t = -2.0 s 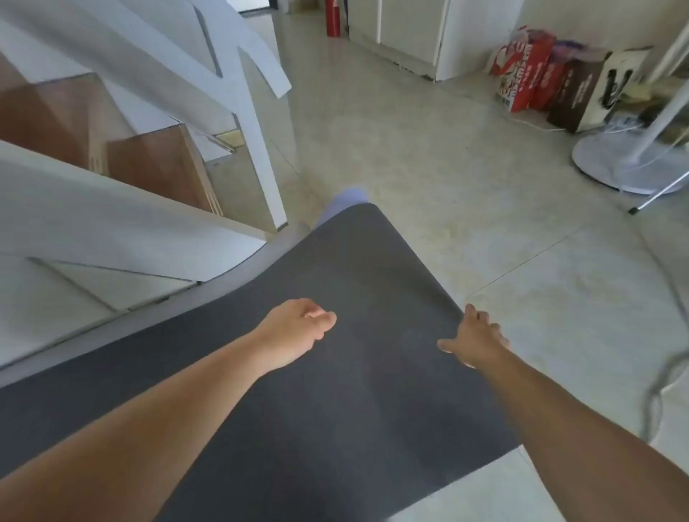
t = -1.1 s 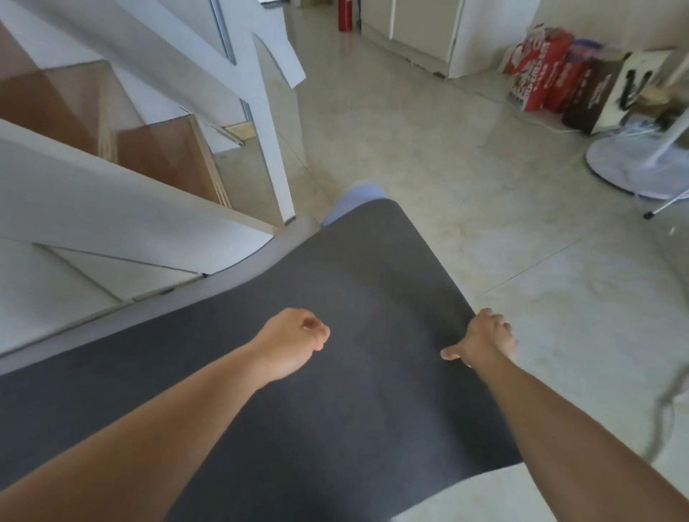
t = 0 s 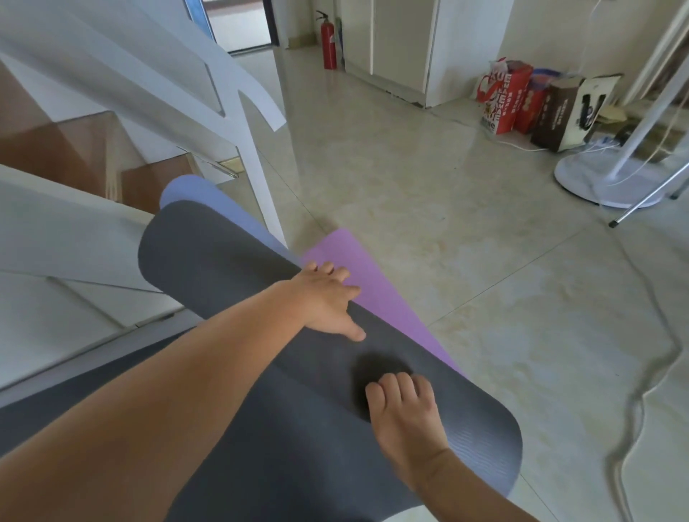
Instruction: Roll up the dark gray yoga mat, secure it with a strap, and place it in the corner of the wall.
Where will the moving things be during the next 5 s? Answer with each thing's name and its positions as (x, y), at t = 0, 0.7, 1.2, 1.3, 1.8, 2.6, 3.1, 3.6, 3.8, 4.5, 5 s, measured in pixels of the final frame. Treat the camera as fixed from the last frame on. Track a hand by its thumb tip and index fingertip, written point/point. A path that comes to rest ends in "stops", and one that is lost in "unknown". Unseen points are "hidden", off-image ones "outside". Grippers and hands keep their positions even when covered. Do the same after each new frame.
dark gray yoga mat with green underside: (312, 382) (308, 390) (79, 435) outside hidden hidden hidden hidden hidden hidden hidden
left hand: (362, 337)/(360, 288) (356, 322)/(338, 291) (105, 309)/(119, 233) (20, 332)/(60, 276) unknown
right hand: (399, 412)/(385, 408) (387, 391)/(412, 300) (285, 317)/(247, 253) (265, 326)/(207, 273) outside unknown

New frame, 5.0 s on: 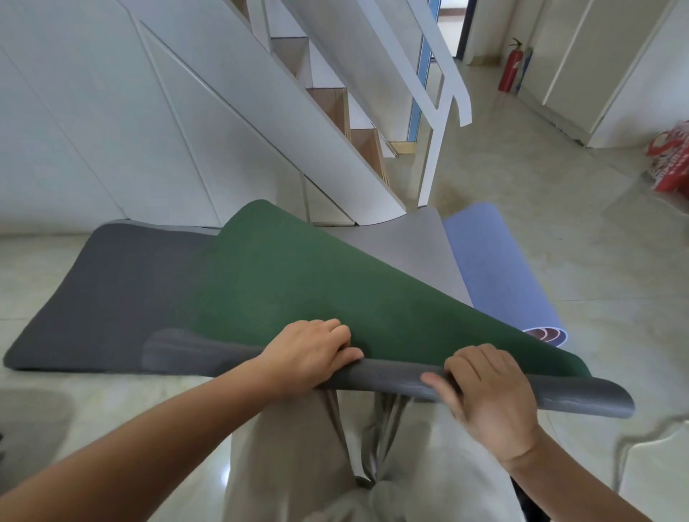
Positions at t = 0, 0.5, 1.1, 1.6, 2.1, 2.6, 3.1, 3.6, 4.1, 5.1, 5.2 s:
dark gray yoga mat with green underside: (312, 307) (319, 306) (346, 311) (358, 310) (342, 318) (347, 307) (357, 293) (338, 305) (345, 308) (352, 318) (359, 318)
left hand: (360, 350)/(340, 346) (339, 353)/(327, 335) (347, 343)/(337, 312) (340, 319)/(331, 313) (336, 370)/(324, 328) (339, 308)/(329, 306) (328, 328)/(324, 286) (325, 370)/(320, 338) (325, 340)/(325, 304) (327, 375)/(337, 330) (332, 368)/(344, 327)
right hand: (428, 366)/(459, 375) (428, 325)/(458, 345) (426, 310)/(441, 319) (425, 338)/(447, 314) (427, 344)/(433, 332) (409, 311)/(431, 306) (398, 308)/(421, 293) (414, 345)/(413, 311) (404, 340)/(409, 296) (392, 377)/(393, 312) (387, 366)/(395, 311)

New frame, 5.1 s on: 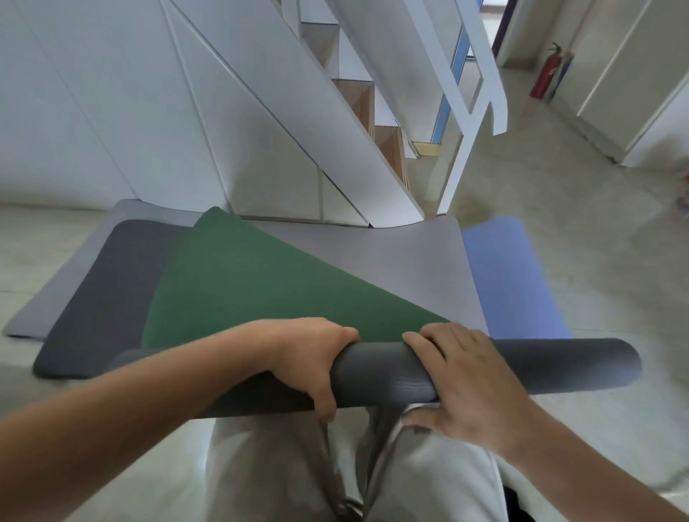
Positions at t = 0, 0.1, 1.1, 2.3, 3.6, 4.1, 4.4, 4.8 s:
dark gray yoga mat with green underside: (366, 350) (374, 351) (395, 347) (375, 365) (340, 346) (345, 329) (349, 346) (340, 343)
left hand: (333, 416)/(348, 361) (339, 409)/(356, 359) (336, 397)/(374, 309) (320, 467)/(340, 365) (297, 421)/(319, 334) (306, 371)/(319, 324) (296, 405)/(332, 307) (287, 406)/(312, 340)
right hand: (405, 423)/(412, 346) (401, 410)/(414, 345) (416, 396)/(422, 341) (473, 445)/(449, 377) (412, 374)/(401, 343) (416, 376)/(401, 305) (432, 396)/(396, 332) (406, 393)/(378, 317)

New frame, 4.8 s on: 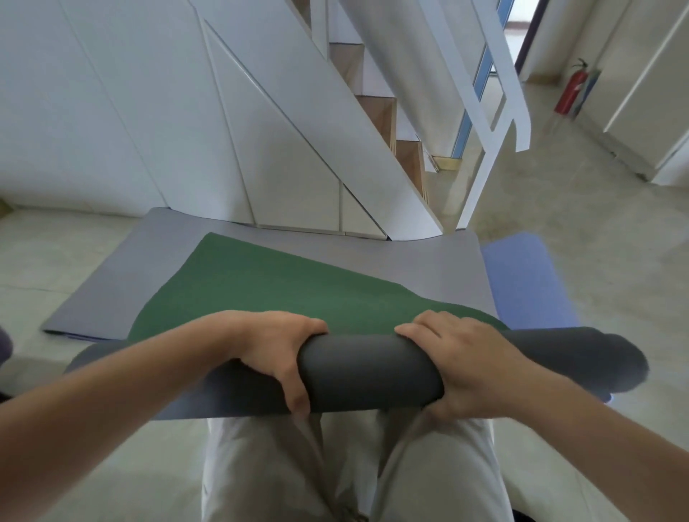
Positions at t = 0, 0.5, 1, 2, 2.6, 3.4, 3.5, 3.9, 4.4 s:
dark gray yoga mat with green underside: (361, 355) (353, 364) (351, 365) (357, 362) (353, 370) (357, 362) (355, 363) (358, 371) (338, 374)
left hand: (309, 414)/(333, 351) (316, 424)/(333, 354) (315, 430)/(330, 349) (307, 422)/(343, 311) (308, 410)/(339, 334) (298, 420)/(346, 312) (302, 408)/(336, 316) (341, 437)/(354, 336) (301, 429)/(322, 353)
right hand: (425, 409)/(398, 331) (411, 431)/(381, 329) (403, 423)/(376, 345) (407, 399)/(377, 325) (427, 410)/(388, 345) (418, 390)/(382, 329) (402, 395)/(369, 318) (427, 429)/(377, 335) (400, 449)/(359, 326)

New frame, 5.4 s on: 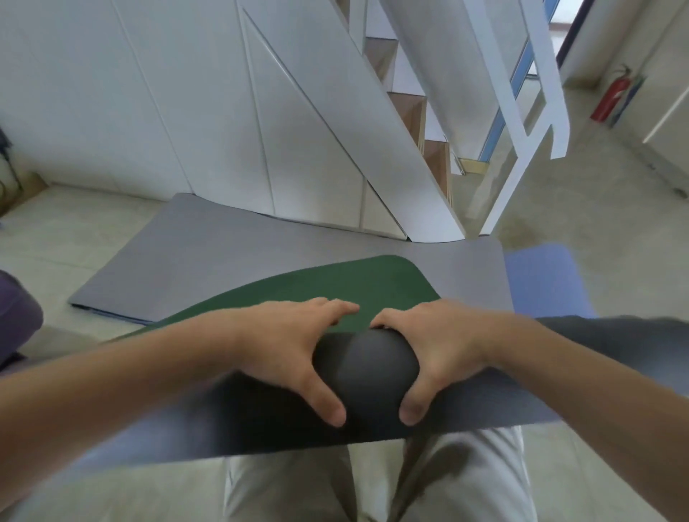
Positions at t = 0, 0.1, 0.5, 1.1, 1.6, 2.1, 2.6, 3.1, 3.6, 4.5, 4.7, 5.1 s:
dark gray yoga mat with green underside: (361, 371) (362, 372) (352, 341) (357, 343) (353, 315) (333, 274) (335, 133) (349, 123) (361, 139) (345, 213) (342, 216) (331, 208)
left hand: (344, 415)/(360, 302) (336, 449)/(373, 313) (320, 354)/(345, 316) (316, 405)/(348, 283) (328, 336)/(349, 265) (319, 316)/(277, 246) (346, 148)/(332, 153) (361, 208)/(328, 175) (320, 138)/(338, 149) (314, 237)/(331, 240) (307, 241)/(309, 232) (289, 198)/(311, 204)
right hand: (404, 422)/(369, 338) (397, 403)/(374, 343) (384, 413)/(361, 295) (388, 373)/(359, 303) (378, 362)/(357, 261) (383, 309)/(363, 252) (375, 206)/(382, 142) (355, 193)/(357, 168) (411, 110)/(381, 124) (371, 154)/(371, 162) (385, 141)/(371, 153) (370, 142)/(357, 162)

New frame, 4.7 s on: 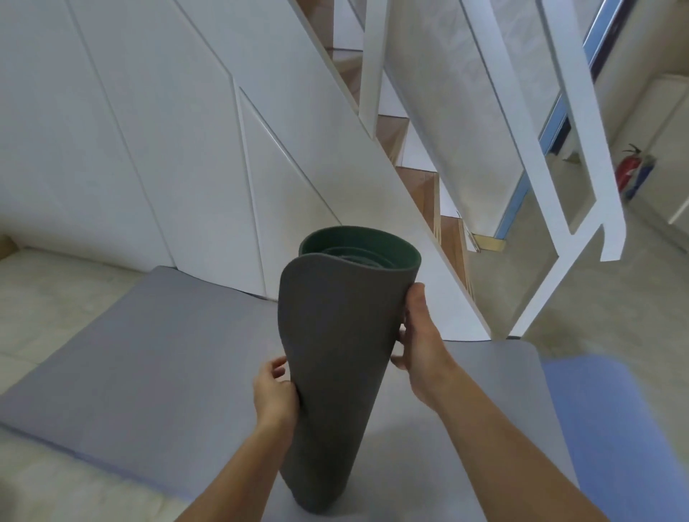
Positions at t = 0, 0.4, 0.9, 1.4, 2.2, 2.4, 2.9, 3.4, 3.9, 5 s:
dark gray yoga mat with green underside: (339, 366) (321, 360) (316, 367) (318, 371) (293, 388) (292, 391) (306, 388) (298, 391) (290, 398) (296, 395)
left hand: (288, 383)/(293, 367) (262, 335)/(296, 335) (264, 360)/(286, 367) (267, 338)/(285, 366) (278, 272)/(302, 278) (279, 281)/(297, 298) (284, 280)/(298, 299) (283, 259)/(300, 275) (263, 261)/(290, 279) (255, 305)/(267, 276)
right hand: (409, 284)/(384, 283) (385, 285)/(363, 293) (341, 259)/(352, 250) (347, 280)/(369, 258) (279, 296)/(292, 253) (274, 309)/(296, 257) (282, 312)/(301, 259) (302, 274)/(300, 231) (275, 281)/(284, 249) (283, 302)/(302, 321)

